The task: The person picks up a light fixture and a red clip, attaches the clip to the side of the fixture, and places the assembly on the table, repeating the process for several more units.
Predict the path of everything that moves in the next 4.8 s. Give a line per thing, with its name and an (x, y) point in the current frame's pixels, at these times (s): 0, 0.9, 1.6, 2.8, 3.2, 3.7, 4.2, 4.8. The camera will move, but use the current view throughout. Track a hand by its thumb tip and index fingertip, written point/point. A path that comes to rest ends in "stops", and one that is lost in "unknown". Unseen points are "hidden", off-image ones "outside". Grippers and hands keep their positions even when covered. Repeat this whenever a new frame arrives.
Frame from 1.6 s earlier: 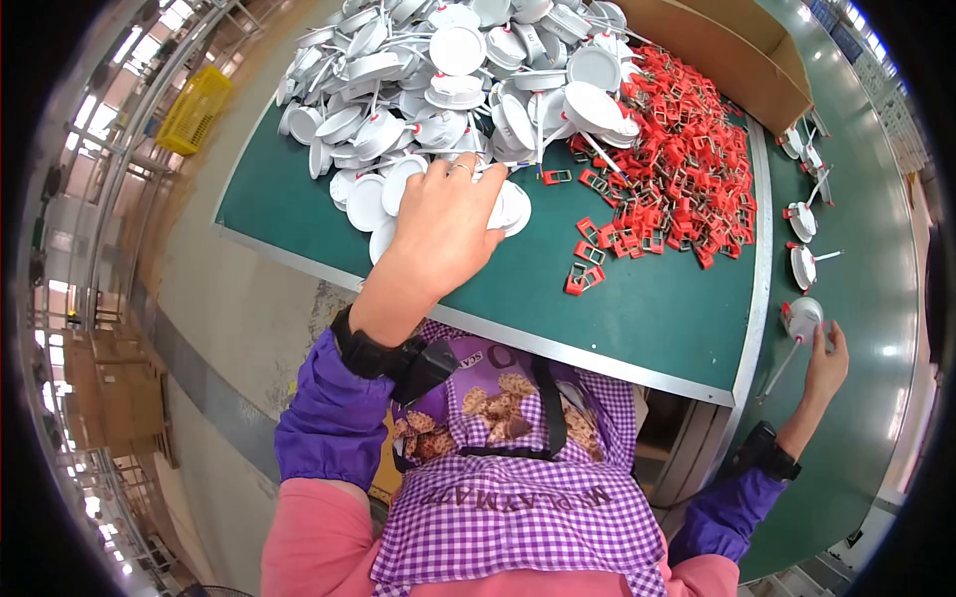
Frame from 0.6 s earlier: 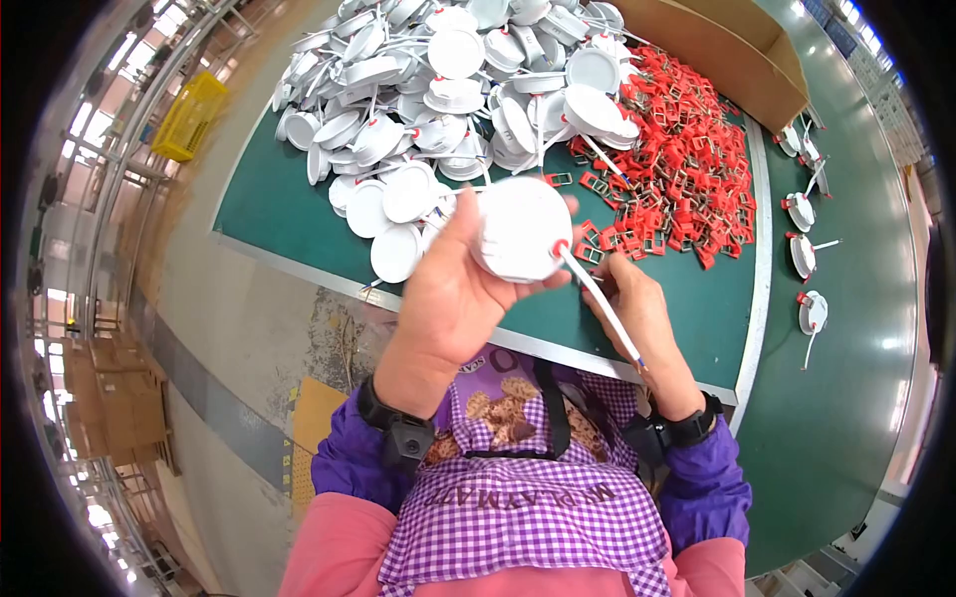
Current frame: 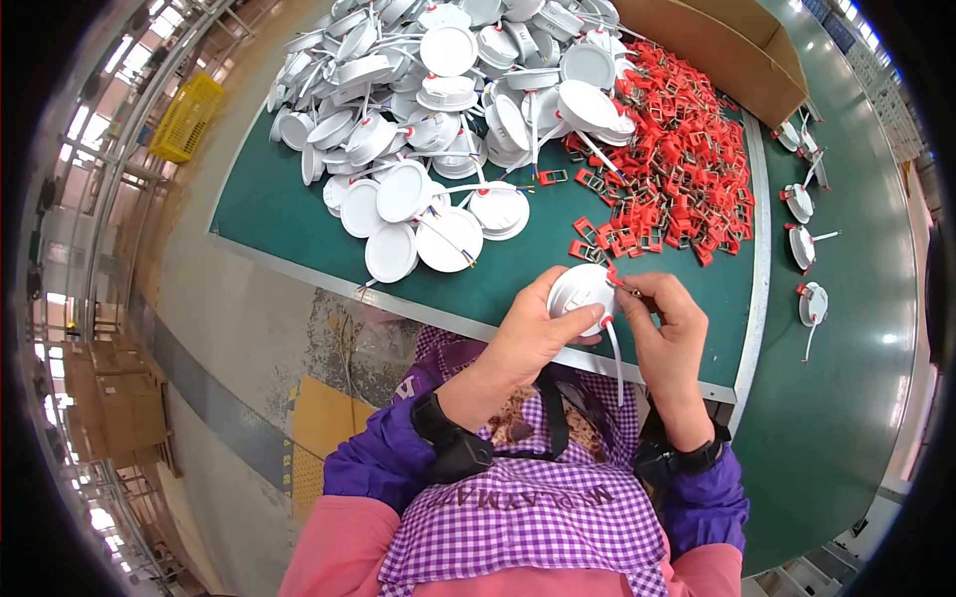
white round light fixture: (581, 298) (595, 308) (595, 344) (574, 303) (575, 307) (582, 300) (586, 297) (612, 325)
red spring clip: (617, 281) (632, 289) (622, 318) (541, 297) (535, 307) (549, 306) (554, 309) (574, 327)
red spring clip: (589, 252) (589, 252) (589, 252) (620, 279) (623, 285) (624, 297) (622, 299) (653, 318)
left hand: (601, 310)/(597, 281) (619, 331)/(616, 304) (610, 365)/(609, 329) (563, 300)/(562, 279) (572, 301)/(569, 292) (589, 300)/(585, 280) (599, 310)/(593, 276) (618, 348)/(622, 313)
right hand: (624, 295)/(627, 278) (636, 314)/(647, 296) (622, 338)/(624, 301) (639, 292)/(646, 291) (640, 287)/(651, 286) (636, 296)/(642, 291) (630, 308)/(634, 302) (646, 344)/(661, 305)

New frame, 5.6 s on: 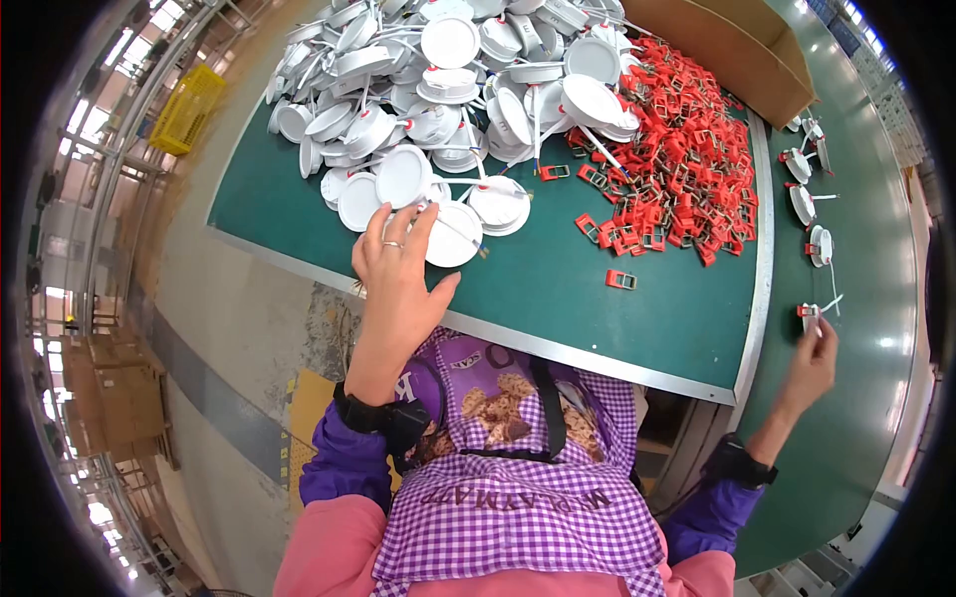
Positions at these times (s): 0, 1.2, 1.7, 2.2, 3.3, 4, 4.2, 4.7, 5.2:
white round light fixture: (390, 239) (593, 251) (610, 302) (600, 291) (601, 326) (567, 312) (570, 323) (564, 323) (580, 334)
red spring clip: (621, 279) (659, 277) (656, 306) (642, 298) (638, 324) (595, 341) (581, 346) (543, 359) hidden
red spring clip: hidden hidden hidden hidden hidden hidden hidden (661, 222) (622, 301)
left hand: (443, 272)/(434, 211) (566, 291)/(590, 244) (608, 307)/(609, 284) (602, 299)/(590, 280) (600, 337)/(599, 310) (574, 315)/(569, 271) (574, 318)/(573, 280) (571, 304)/(577, 281) (604, 324)/(593, 284)
right hand: (813, 320)/(820, 316) (660, 288)/(663, 284) (654, 316)/(663, 310) (638, 314)/(646, 305) (624, 335)/(640, 303) (640, 257)/(644, 243) (630, 207)/(647, 192) (656, 225)/(665, 221) (630, 318)/(635, 310)

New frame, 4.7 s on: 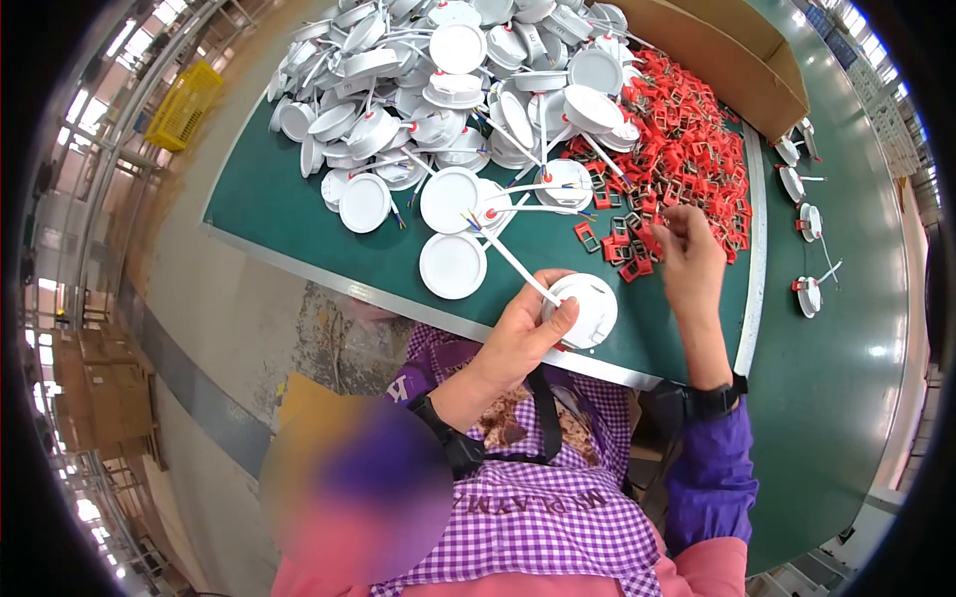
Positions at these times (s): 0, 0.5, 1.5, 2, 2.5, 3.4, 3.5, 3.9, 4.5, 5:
white round light fixture: (580, 310) (602, 321) (607, 351) (771, 306) (798, 301) stops
white round light fixture: (453, 264) (453, 264) (453, 264) (453, 264) (453, 255) (545, 263) (561, 270) (577, 270) (576, 286) (560, 315)
red spring clip: (560, 346) hidden hidden (744, 301) (785, 308) stops
red spring clip: (660, 225) (625, 301) (638, 336) hidden hidden hidden hidden hidden hidden hidden
red spring clip: hidden hidden hidden hidden (658, 252) (648, 260) (638, 268) (623, 278) (616, 284) (601, 310)
left hand: (576, 302)/(580, 281) (609, 323)/(596, 284) (610, 370)/(616, 328) (542, 301)/(547, 264) (473, 274)/(466, 226) (532, 267)/(538, 251) (547, 271)/(548, 262) (585, 283)/(570, 261) (580, 307)/(569, 276) (558, 336)/(554, 299)
right hand: (656, 228)/(665, 224) (633, 317)/(638, 309) (630, 362)/(642, 322) (794, 317)/(794, 305) (666, 265)/(662, 238) (656, 260)/(662, 260) (644, 271)/(650, 271) (624, 292)/(629, 281) (609, 301)/(621, 284) (587, 331)/(597, 309)

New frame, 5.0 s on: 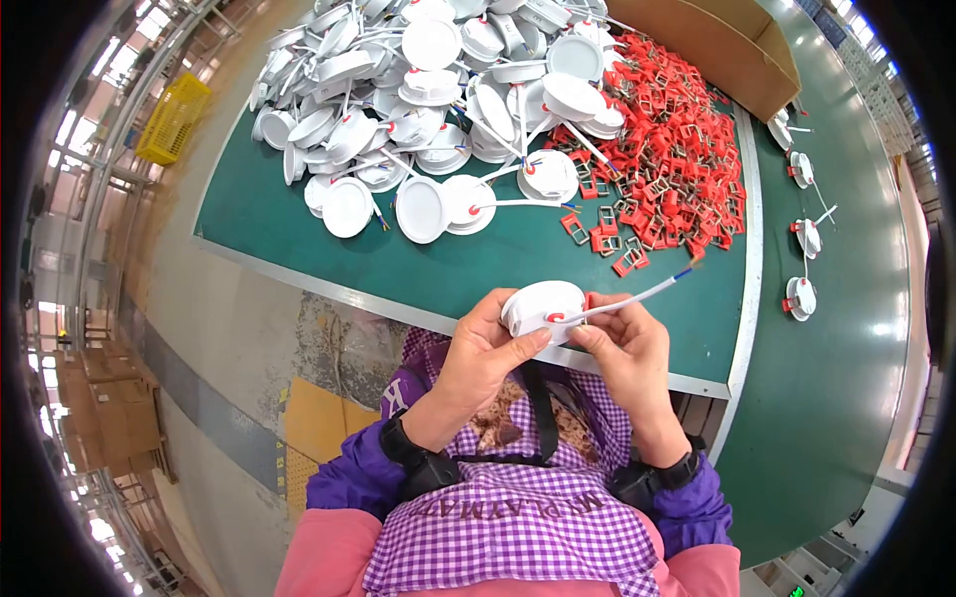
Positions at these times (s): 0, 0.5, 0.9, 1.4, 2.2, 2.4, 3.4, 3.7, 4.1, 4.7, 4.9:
white round light fixture: (545, 312) (517, 304) (527, 295) (559, 293) (571, 304) (570, 308) (690, 306) (799, 277) stops
white round light fixture: (421, 209) (421, 209) (421, 209) (421, 209) (421, 209) (421, 209) (421, 209) (421, 207) (397, 234) (555, 292) (566, 281)
red spring clip: (589, 304) hidden hidden hidden hidden hidden (656, 317) (785, 280) stops
red spring clip: (638, 255) (634, 253) (636, 253) (598, 281) (611, 286) (609, 288) (726, 286) hidden hidden hidden hidden
left hand: (543, 334)/(538, 297) (528, 329)/(524, 279) (540, 301)/(541, 268) (583, 308)/(577, 281) (597, 319)/(592, 291) (596, 321)/(591, 292) (593, 314)/(595, 259) (448, 231)/(417, 177) (413, 231)/(391, 201) (563, 300)/(558, 276) (572, 290)/(567, 268)
right hand: (573, 328)/(584, 305) (640, 275)/(639, 261) (646, 265)/(652, 258) (613, 306)/(617, 291) (626, 316)/(629, 301) (622, 317)/(625, 303) (725, 308)/(722, 282) (821, 297)/(830, 284) (636, 257)/(644, 255) (635, 293)/(647, 292) (652, 280)/(659, 280)

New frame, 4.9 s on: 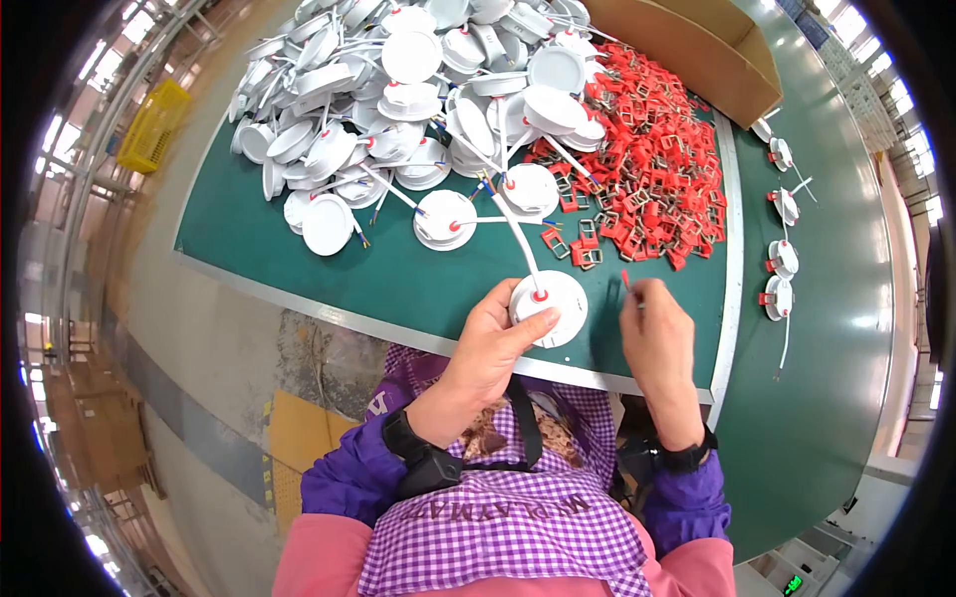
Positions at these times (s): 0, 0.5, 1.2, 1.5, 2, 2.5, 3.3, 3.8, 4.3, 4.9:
white round light fixture: (548, 307) (565, 297) (576, 311) (588, 317) (550, 308) (521, 313) (546, 313) (554, 331) (575, 341) (737, 295)
red spring clip: (627, 284) (604, 297) (612, 302) (627, 308) hidden hidden hidden hidden hidden (708, 292)
red spring clip: hidden (580, 252) (580, 252) (580, 252) (580, 252) (597, 262) (586, 299) (600, 313) (621, 322) hidden
left hand: (553, 311)/(548, 288) (576, 313)/(566, 282) (585, 329)/(577, 306) (595, 335)/(588, 311) (553, 332)/(548, 288) (521, 310)/(525, 278) (562, 332)/(563, 297) (578, 352)/(579, 319) (589, 365)/(594, 327) (502, 266)/(492, 225)
right hand: (632, 297)/(639, 296) (604, 324)/(607, 313) (613, 324)/(616, 324) (617, 337)/(629, 298) (612, 279)/(612, 264) (603, 269)/(617, 265) (590, 325)/(596, 318) (601, 339)/(608, 334) (619, 349)/(639, 304) (762, 304)/(763, 287)

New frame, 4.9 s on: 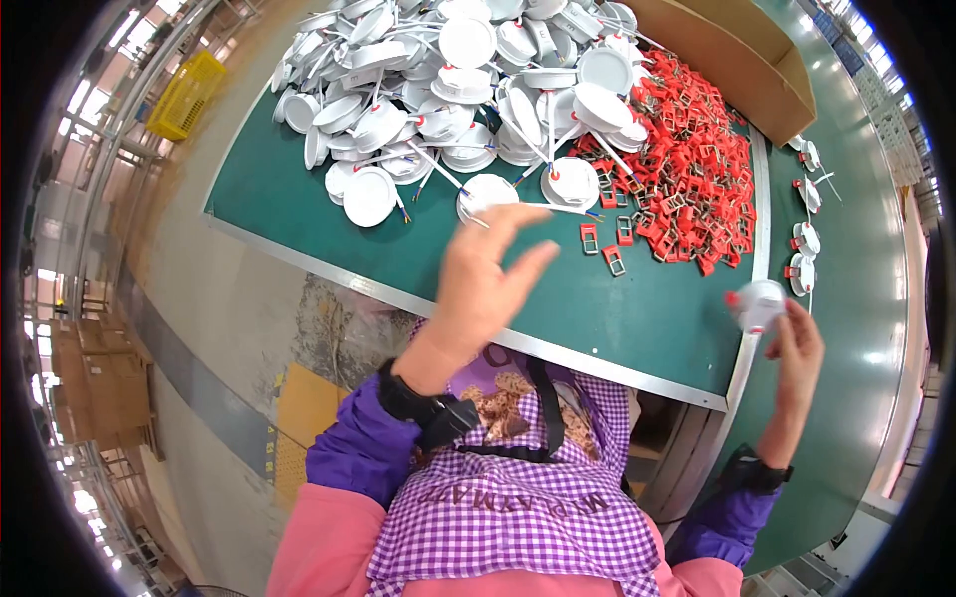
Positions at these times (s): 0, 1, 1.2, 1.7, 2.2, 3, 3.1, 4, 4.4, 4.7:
white round light fixture: (759, 306) (802, 315) stops
white round light fixture: (487, 200) (567, 282) (604, 287) (601, 285) (583, 273) (582, 272) (584, 268) (588, 297) (553, 285) (544, 290)
red spring clip: (732, 300) (791, 300) stops
red spring clip: (614, 260) (622, 268) (633, 254) (668, 264) (622, 276) (619, 273) (620, 267) (630, 297) (600, 288) (585, 301)
left hand: (547, 253)/(541, 213) (545, 241)/(570, 230) (578, 265)/(604, 239) (598, 297)/(591, 260) (593, 290)/(581, 258) (594, 295)/(586, 263) (596, 290)/(588, 257) (590, 328)/(588, 286) (551, 301)/(551, 263) (530, 302)/(539, 258)
right hand: (781, 318)/(783, 302) (624, 273)/(629, 275) (638, 261)/(640, 262) (675, 274)/(676, 272) (621, 300)/(628, 290) (616, 293)/(619, 290) (620, 289)/(624, 283) (620, 317)/(630, 278) (579, 300)/(596, 268) (560, 313)/(596, 265)

